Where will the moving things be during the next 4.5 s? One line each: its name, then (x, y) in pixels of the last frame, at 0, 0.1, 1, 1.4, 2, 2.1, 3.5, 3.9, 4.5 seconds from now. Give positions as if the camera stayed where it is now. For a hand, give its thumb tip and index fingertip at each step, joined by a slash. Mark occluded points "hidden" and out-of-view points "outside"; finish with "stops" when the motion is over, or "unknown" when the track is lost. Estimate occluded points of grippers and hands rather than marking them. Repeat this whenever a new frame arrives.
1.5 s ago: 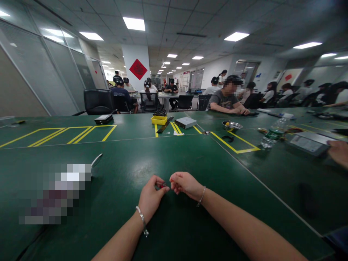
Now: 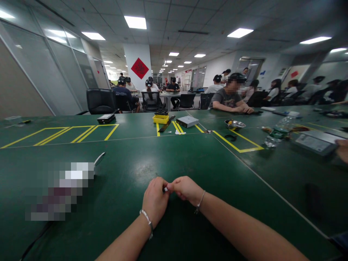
left hand: (170, 180)/(170, 182) (168, 180)/(169, 182) (168, 178)/(168, 180) (171, 182)/(171, 182) (166, 175)/(165, 167) (166, 176)/(165, 168) (172, 178)/(172, 170) (171, 180)/(172, 172) (172, 180)/(173, 173)
right hand: (169, 179)/(174, 183) (169, 181)/(174, 183) (169, 175)/(173, 180) (174, 179)/(165, 176) (229, 147)/(227, 145) (239, 149)/(238, 147) (244, 151)/(255, 154) (250, 156)/(251, 154) (248, 153)/(246, 150)

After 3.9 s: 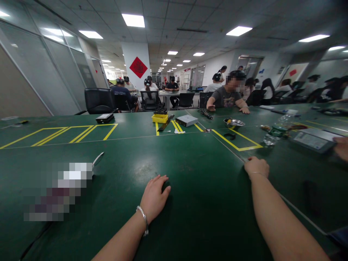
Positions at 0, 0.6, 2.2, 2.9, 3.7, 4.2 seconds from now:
left hand: (171, 179)/(172, 171) (171, 179)/(173, 172) (168, 170)/(170, 171) (171, 175)/(170, 172) stops

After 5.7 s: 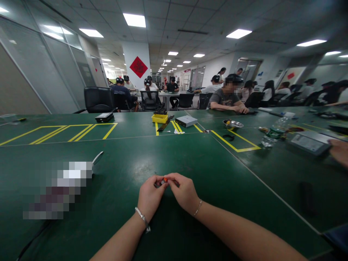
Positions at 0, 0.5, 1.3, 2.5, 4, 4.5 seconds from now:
small black and silver USB plug: (162, 182) (161, 183) (219, 153) (250, 164) hidden (165, 182)
small red plastic cap: (166, 179) (163, 179) hidden (249, 161) (249, 161) hidden
left hand: (169, 174)/(168, 173) (166, 174)/(166, 173) (168, 177)/(167, 170) (170, 175)/(170, 168) (173, 180)/(172, 172) (167, 175)/(170, 172)
right hand: (173, 173)/(167, 170) (172, 178)/(164, 171) (221, 145)/(220, 145) (195, 157)/(193, 151) (174, 171)/(174, 173) (228, 148)/(232, 143)

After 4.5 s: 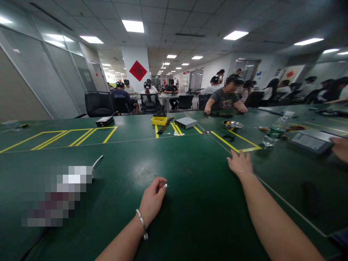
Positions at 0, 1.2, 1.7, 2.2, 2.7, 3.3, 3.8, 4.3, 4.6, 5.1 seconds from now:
small black and silver USB plug: (165, 186) (165, 183) (162, 184) (163, 185) (162, 184) (161, 183) (191, 160) (248, 165) stops
small red plastic cap: hidden (173, 179) (171, 179) (166, 181) (165, 181) (163, 179) (193, 158) (210, 159) (222, 161) (247, 163)
right hand: (229, 149)/(232, 143) (173, 171)/(176, 171) (174, 173)/(174, 169) (169, 178)/(170, 172) (168, 176)/(167, 171) (168, 177)/(165, 169) (196, 150)/(196, 150) (251, 154)/(250, 155) (236, 148)/(237, 145) (173, 181)/(167, 169)

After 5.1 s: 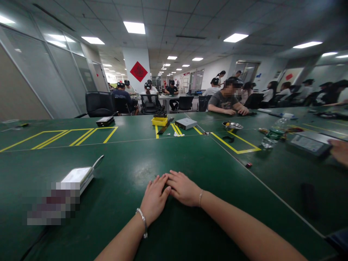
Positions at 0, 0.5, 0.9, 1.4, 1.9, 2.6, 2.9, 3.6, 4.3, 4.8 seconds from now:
small black and silver USB plug: (248, 166) hidden hidden hidden hidden (165, 184) (165, 185) (166, 184) (164, 184) (163, 185)
small red plastic cap: (250, 165) (250, 165) (250, 165) (250, 165) (250, 165) hidden hidden hidden (167, 183) (164, 184)
left hand: (171, 179)/(171, 169) (171, 180)/(172, 173) (171, 180)/(172, 174) (171, 180)/(172, 174) (171, 182)/(171, 177) (169, 177)/(171, 173) (170, 177)/(171, 173) (170, 178)/(171, 177) (168, 178)/(170, 177) (167, 177)/(168, 177)
right hand: (173, 181)/(167, 169) (244, 154)/(252, 155) (245, 156)/(247, 156) (233, 152)/(231, 152) (168, 179)/(168, 177) (241, 156)/(240, 156) (241, 154)/(238, 154) (174, 176)/(174, 172) (170, 172)/(172, 175) (170, 171)/(167, 177)

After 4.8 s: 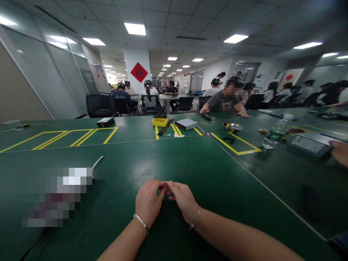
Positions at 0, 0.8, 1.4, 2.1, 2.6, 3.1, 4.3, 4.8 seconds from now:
small black and silver USB plug: (163, 186) (162, 187) (165, 186) (163, 188) hidden hidden (250, 166) hidden
small red plastic cap: (163, 187) (161, 188) (163, 187) hidden hidden hidden (252, 164) hidden
left hand: (167, 179)/(168, 179) (166, 180)/(167, 180) (168, 180)/(169, 177) (165, 183)/(168, 183) (168, 181)/(168, 175) (167, 183)/(169, 179) (169, 187)/(168, 170) (169, 187)/(169, 173)
right hand: (170, 173)/(166, 178) (169, 178)/(163, 181) (170, 177)/(170, 177) (165, 183)/(167, 180) (182, 162)/(182, 160) unknown

